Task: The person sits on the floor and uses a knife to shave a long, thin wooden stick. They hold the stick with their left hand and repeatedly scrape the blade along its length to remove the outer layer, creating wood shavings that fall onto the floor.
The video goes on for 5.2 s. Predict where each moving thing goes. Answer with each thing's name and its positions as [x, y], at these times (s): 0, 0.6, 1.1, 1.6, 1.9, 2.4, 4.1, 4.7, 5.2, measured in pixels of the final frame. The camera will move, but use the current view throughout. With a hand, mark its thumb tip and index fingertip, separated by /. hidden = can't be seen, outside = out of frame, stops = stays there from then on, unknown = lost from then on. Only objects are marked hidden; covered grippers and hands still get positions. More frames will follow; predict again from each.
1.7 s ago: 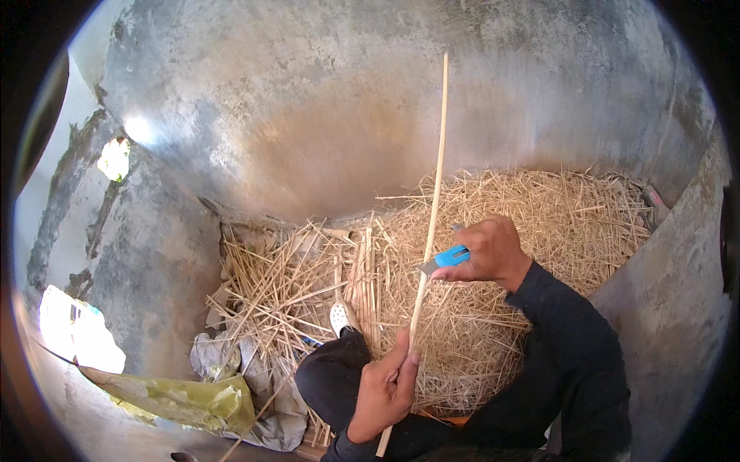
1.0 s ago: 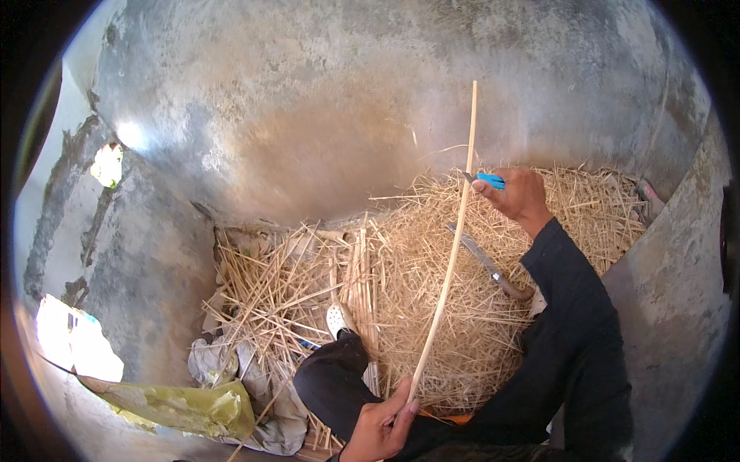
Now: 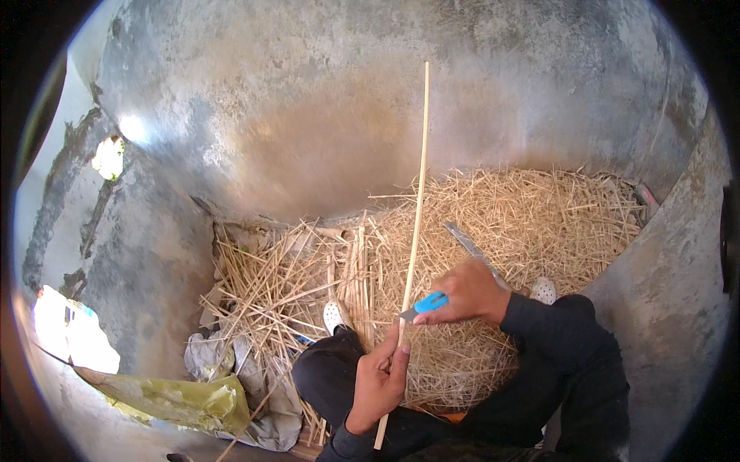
long thin bamboo strip: [414, 254] [418, 266] [421, 269] [419, 267] [417, 265] [420, 276] [440, 295] [413, 270] [422, 266]
blue utility knife: [430, 304] [442, 250] [439, 283] [447, 259] [442, 274] [455, 234] [550, 171] [442, 266] [439, 277]
left hand: [405, 346]/[398, 323] [407, 361]/[399, 340] [400, 380]/[396, 358] [401, 374]/[405, 349] [400, 382]/[398, 357] [401, 388]/[396, 363] [365, 448]/[377, 443] [407, 366]/[399, 342] [401, 389]/[397, 369]
right hand: [420, 317]/[455, 295] [424, 276]/[459, 266] [432, 287]/[459, 276] [430, 285]/[465, 273] [430, 284]/[465, 271] [436, 256]/[470, 250] [536, 158]/[551, 183] [425, 297]/[462, 281] [425, 290]/[457, 275]

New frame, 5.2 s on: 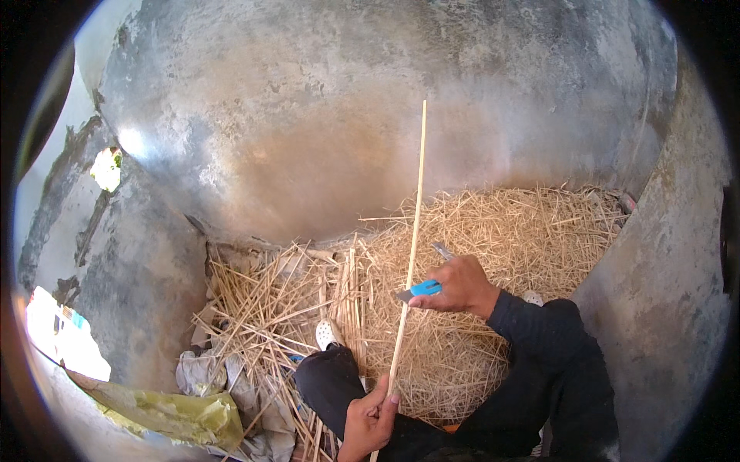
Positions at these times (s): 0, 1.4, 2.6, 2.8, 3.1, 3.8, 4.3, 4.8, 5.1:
long thin bamboo strip: [409, 280] [430, 310] [398, 335] [404, 330] [410, 327] [413, 327] [401, 317] [403, 326] [416, 334]
blue utility knife: [425, 289] [444, 242] [438, 280] [430, 293] [432, 309] [475, 220] [425, 302] [431, 281] [454, 225]
left hand: [394, 395]/[389, 377] [432, 350]/[435, 337] [390, 372]/[408, 366] [398, 372]/[416, 368] [404, 377]/[419, 371] [404, 391]/[416, 382] [399, 370]/[397, 348] [396, 387]/[402, 364] [405, 400]/[416, 378]
right hand: [413, 300]/[443, 287] [426, 246]/[432, 263] [425, 292]/[451, 288] [416, 307]/[448, 298] [420, 328]/[450, 311] [455, 213]/[483, 237] [411, 331]/[446, 302] [418, 298]/[450, 289] [439, 233]/[470, 238]

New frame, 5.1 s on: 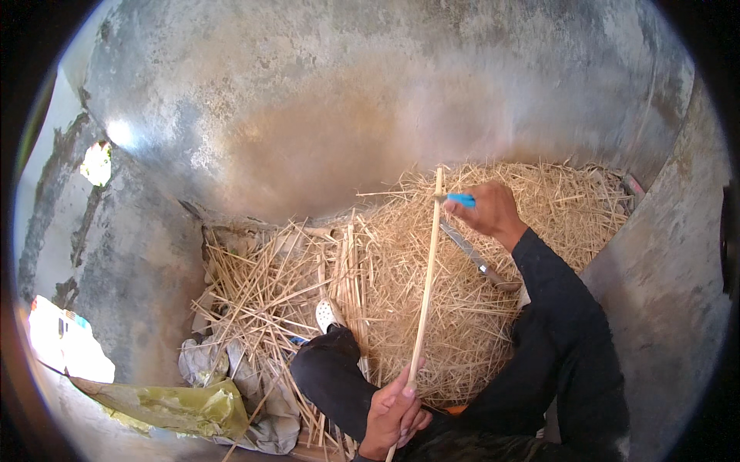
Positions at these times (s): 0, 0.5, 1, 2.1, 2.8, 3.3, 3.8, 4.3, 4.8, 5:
long thin bamboo strip: [423, 316] [394, 310] [401, 312] [434, 288] [410, 254] [388, 272] [394, 277] [439, 289] [458, 292] [407, 291]
blue utility knife: [460, 200] [433, 272] [423, 291] [468, 188] [430, 257] [420, 265] [419, 259] [488, 176] [500, 186] [505, 190]
left hand: [413, 388]/[423, 363] [393, 364]/[389, 341] [406, 375]/[393, 348] [427, 344]/[428, 328] [412, 334]/[399, 311] [392, 350]/[382, 327] [393, 371]/[383, 350] [396, 416]/[396, 396] [375, 441]/[376, 429] [391, 436]/[384, 418]
right hand: [445, 208]/[477, 213] [420, 289]/[450, 277] [411, 313]/[446, 287] [448, 184]/[452, 199] [422, 271]/[455, 264] [408, 281]/[445, 272] [407, 275]/[439, 262] [474, 178]/[500, 192] [545, 144]/[543, 175] [496, 173]/[494, 203]

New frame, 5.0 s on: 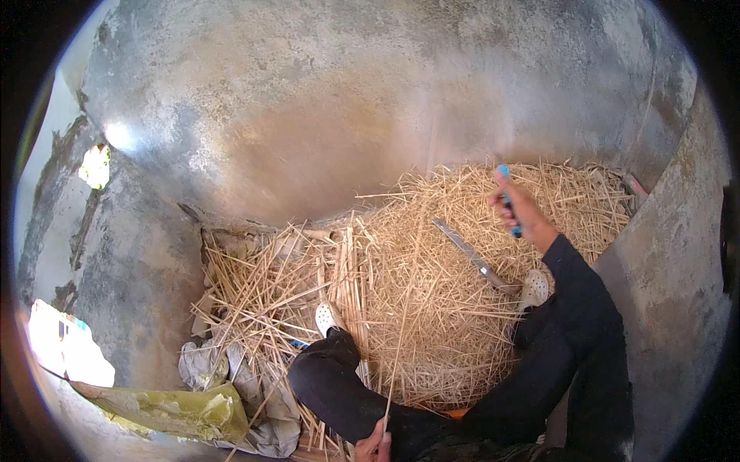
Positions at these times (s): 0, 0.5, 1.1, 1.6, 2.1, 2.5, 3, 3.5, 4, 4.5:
long thin bamboo strip: [408, 295] [430, 268] [396, 272] [410, 272] [404, 287] [405, 286] [405, 290] [396, 283] stops
blue utility knife: [508, 192] [454, 215] [434, 288] [429, 300] [428, 276] [423, 292] [427, 277] [422, 304] [417, 297] [427, 273]
left hand: [392, 440]/[385, 423] [407, 406]/[409, 389] [396, 352]/[405, 339] [400, 364]/[410, 354] [396, 381]/[403, 371] [398, 378]/[407, 366] [400, 376]/[402, 361] [390, 374]/[397, 361] [390, 372]/[394, 354] [394, 370]/[395, 355]
right hand: [498, 175]/[497, 205] [434, 222]/[436, 238] [424, 309]/[458, 292] [420, 319]/[457, 294] [415, 292]/[450, 281] [410, 305]/[448, 294] [414, 295]/[452, 285] [410, 325]/[447, 300] [403, 310]/[441, 298] [412, 293]/[445, 277]

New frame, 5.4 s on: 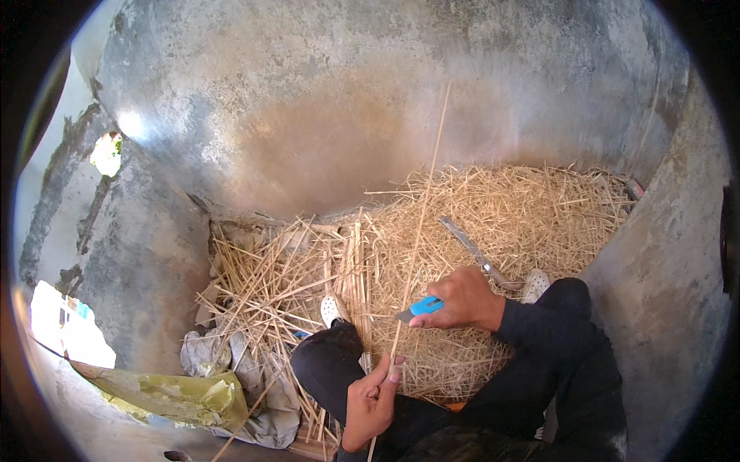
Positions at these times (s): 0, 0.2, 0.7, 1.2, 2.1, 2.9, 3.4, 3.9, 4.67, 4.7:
long thin bamboo strip: [410, 273] [408, 279] [416, 278] [413, 272] [437, 276] [409, 244] [410, 260] [426, 267] [430, 284] [438, 286]
blue utility knife: [425, 306] [436, 252] [430, 281] [445, 227] hidden [431, 242] [424, 266] [455, 213] [467, 182] [480, 167]
left hand: [395, 372]/[397, 356] [393, 380]/[394, 363] [391, 387]/[393, 373] [385, 398]/[391, 385] [388, 404]/[392, 393] [407, 324]/[402, 301] [401, 354]/[394, 329] [407, 375]/[403, 347] [387, 427]/[386, 418] [385, 431]/[385, 426]
right hand: [413, 324]/[447, 304] [420, 275]/[454, 267] [417, 291]/[450, 278] [431, 236]/[462, 238] [508, 154]/[517, 183] [418, 263]/[457, 250] [413, 284]/[450, 263] [437, 227]/[474, 227] [455, 183]/[486, 193] [459, 175]/[490, 187]

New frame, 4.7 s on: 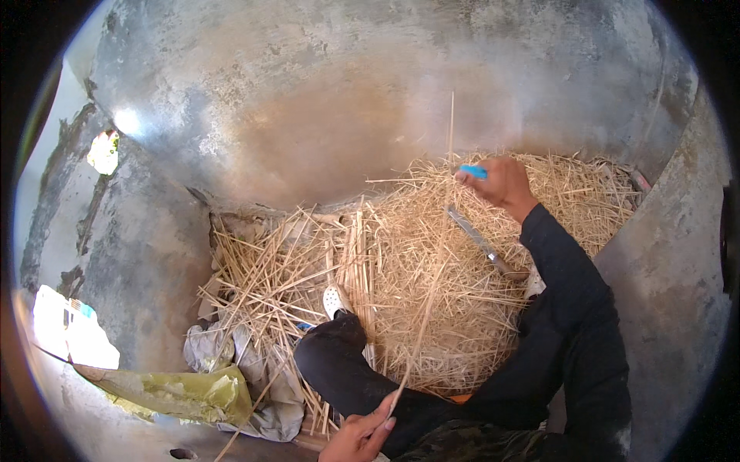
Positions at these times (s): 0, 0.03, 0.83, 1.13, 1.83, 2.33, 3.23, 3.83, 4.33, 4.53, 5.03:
long thin bamboo strip: [436, 277] [444, 279] [415, 253] [428, 248] [426, 252] [419, 254] [424, 264] [438, 267] [423, 262] [450, 261] [437, 258]
blue utility knife: [473, 172] [487, 157] [441, 270] [448, 249] [455, 220] [431, 280] [437, 283] [465, 195] [472, 190] [475, 188] [483, 188]
left hand: [392, 424]/[391, 414] [390, 428]/[389, 423] [411, 327]/[418, 309] [418, 332]/[424, 311] [402, 367]/[410, 340] [408, 361]/[416, 338] [404, 385]/[399, 358] [403, 405]/[407, 388] [375, 413]/[384, 401] [413, 379]/[428, 362] [434, 318]/[442, 312]
right hand: [461, 173]/[493, 183] [465, 164]/[496, 177] [434, 284]/[464, 268] [434, 270]/[465, 261] [442, 240]/[474, 235] [422, 297]/[455, 273] [423, 303]/[452, 283] [449, 203]/[484, 210] [512, 145]/[514, 174] [459, 185]/[464, 208] [475, 187]/[480, 203]

